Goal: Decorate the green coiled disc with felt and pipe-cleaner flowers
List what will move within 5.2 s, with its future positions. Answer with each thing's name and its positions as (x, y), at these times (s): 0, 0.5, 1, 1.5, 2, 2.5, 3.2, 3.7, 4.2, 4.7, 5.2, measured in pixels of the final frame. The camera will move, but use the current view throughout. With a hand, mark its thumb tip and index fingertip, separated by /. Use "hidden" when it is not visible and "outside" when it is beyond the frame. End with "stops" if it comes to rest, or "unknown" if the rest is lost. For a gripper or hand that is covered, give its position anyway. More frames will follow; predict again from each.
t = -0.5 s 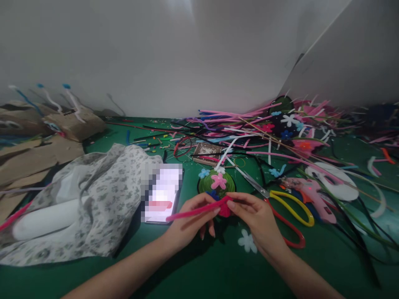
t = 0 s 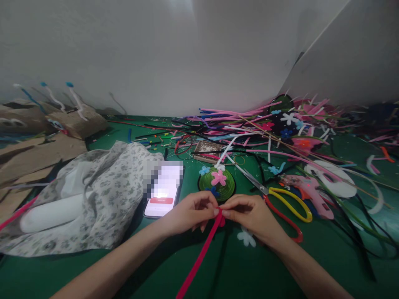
hot pink pipe-cleaner flower: (220, 218) (219, 214) (226, 200) (224, 205) (220, 199) (230, 216) (227, 202) (226, 201) (221, 203) (224, 204) (223, 199)
left hand: (223, 209)/(218, 213) (221, 199)/(216, 202) (220, 199)/(216, 203) (223, 211)/(219, 209) (223, 206)/(218, 205) (227, 220)/(227, 220) (223, 206)/(224, 201) (220, 205)/(222, 208) (217, 205)/(219, 213) (218, 216)/(220, 217) (216, 210)/(217, 211)
right hand: (221, 213)/(220, 210) (221, 218)/(226, 210) (229, 201)/(233, 196) (227, 204)/(229, 201) (226, 205)/(225, 192) (226, 206)/(224, 205) (231, 194)/(231, 196) (233, 196)/(226, 192) (224, 205)/(223, 193) (223, 201)/(230, 199) (224, 204)/(226, 185)

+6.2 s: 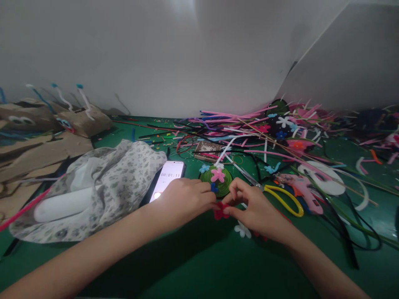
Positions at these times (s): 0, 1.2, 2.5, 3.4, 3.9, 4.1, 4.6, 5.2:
hot pink pipe-cleaner flower: (221, 211) (230, 189) (228, 218) (226, 227) (229, 205) (229, 205) (230, 208) (225, 208)
left hand: (215, 203)/(210, 204) (227, 197)/(226, 201) (229, 213)/(224, 223) (229, 230)/(229, 236) (224, 200)/(224, 213) (228, 209)/(227, 216) (213, 205)/(225, 202) (226, 206)/(224, 219)
right hand: (225, 209)/(234, 200) (233, 192)/(256, 191) (227, 204)/(243, 199) (228, 212)/(250, 201) (239, 194)/(261, 199) (239, 196)/(259, 202) (238, 213)/(239, 210) (236, 214)/(235, 218)

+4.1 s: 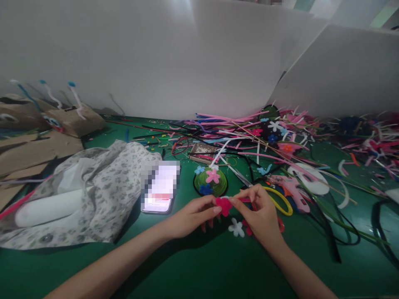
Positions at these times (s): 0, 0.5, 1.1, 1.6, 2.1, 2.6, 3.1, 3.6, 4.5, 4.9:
hot pink pipe-cleaner flower: (223, 206) (225, 208) (220, 208) (220, 215) (219, 242) (228, 233) (226, 229) (228, 231) (229, 225) (225, 223)
left hand: (223, 209)/(221, 217) (208, 206)/(220, 202) (220, 206)/(219, 219) (223, 214)/(215, 225) (223, 249)/(221, 257) (227, 235)/(226, 226) (228, 244)/(225, 227) (227, 250)/(226, 227) (228, 229)/(227, 218) (228, 222)/(221, 231)
right hand: (233, 197)/(252, 202) (233, 213)/(233, 210) (231, 214)/(229, 218) (227, 228)/(225, 227) (220, 227)/(227, 232) (233, 222)/(236, 227) (233, 219)/(235, 224) (236, 224)/(237, 227) (239, 223)/(240, 229) (234, 224)/(232, 227)

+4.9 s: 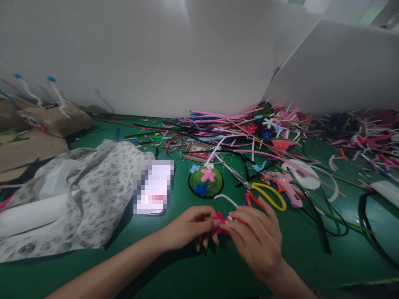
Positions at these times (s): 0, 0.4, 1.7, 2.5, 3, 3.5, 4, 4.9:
hot pink pipe-cleaner flower: (220, 223) (217, 207) (207, 191) (211, 200) (211, 196) (216, 202) (233, 180) (221, 191)
scissors with red and yellow handles: (252, 189) (251, 190) (242, 215) (243, 217) (257, 204) (255, 188) (254, 183) (254, 183)
left hand: (223, 221)/(217, 231) (217, 205)/(213, 217) (208, 193)/(207, 208) (210, 200)/(212, 213) (209, 197)/(207, 212) (214, 204)/(219, 212) (192, 181)/(209, 183) (181, 176)/(207, 177)
right hand: (229, 223)/(227, 226) (262, 201)/(264, 187) (238, 225)/(247, 215) (236, 228)/(250, 220) (249, 212)/(262, 209) (238, 204)/(238, 198) (231, 179)/(231, 182) (219, 190)/(217, 192)

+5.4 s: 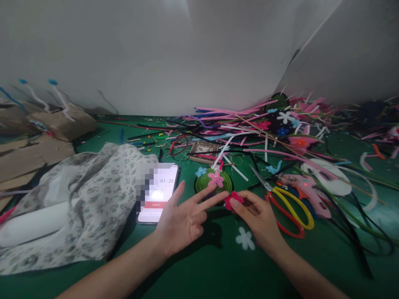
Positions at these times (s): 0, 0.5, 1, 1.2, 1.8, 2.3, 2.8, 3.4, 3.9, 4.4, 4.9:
hot pink pipe-cleaner flower: (234, 200) (237, 203) (233, 204) (246, 195) (248, 198) (254, 191) (243, 206) (245, 209) (242, 199) (217, 212) (220, 226)
left hand: (186, 181)/(216, 184) (190, 182)/(222, 190) (191, 182)/(220, 187) (189, 181)/(219, 185) (188, 185)/(219, 187) (187, 184)/(218, 187) (188, 185)/(219, 188) (191, 186)/(223, 191) (193, 183)/(212, 191) (221, 216)/(218, 235) (226, 231)/(221, 256)
right hand: (231, 200)/(229, 202) (233, 198)/(235, 207) (233, 204)/(234, 204) (240, 196)/(243, 198) (242, 199)/(244, 198) (248, 190)/(252, 192) (236, 207)/(240, 210) (237, 209)/(242, 213) (238, 200)/(240, 202) (231, 218)/(217, 212) (224, 224)/(224, 212)

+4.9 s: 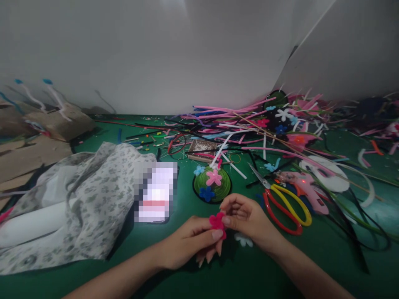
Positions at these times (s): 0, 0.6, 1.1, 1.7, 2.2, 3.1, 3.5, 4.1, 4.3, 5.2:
hot pink pipe-cleaner flower: (218, 224) (226, 213) (226, 231) (224, 221) (225, 220) (220, 211) stops
pink hot glue gun: (302, 184) (302, 184) (302, 184) (302, 184) (302, 183) (276, 203) (272, 205) (272, 206) (272, 207) (291, 191)
left hand: (223, 229)/(218, 254) (222, 227)/(216, 247) (217, 218)/(222, 246) (222, 214)/(221, 228) (223, 213)/(216, 226) (222, 215)/(216, 219) (223, 215)/(217, 219) (223, 214)/(217, 218) (223, 215)/(218, 219) (221, 211)/(215, 217)
right hand: (222, 222)/(222, 210) (226, 208)/(229, 212) (242, 239)/(228, 236) (327, 226)/(324, 217) (296, 188)/(309, 182) (273, 214)/(288, 191) (270, 217)/(281, 199) (276, 217)/(280, 201) (278, 215)/(277, 202) (282, 200)/(301, 179)

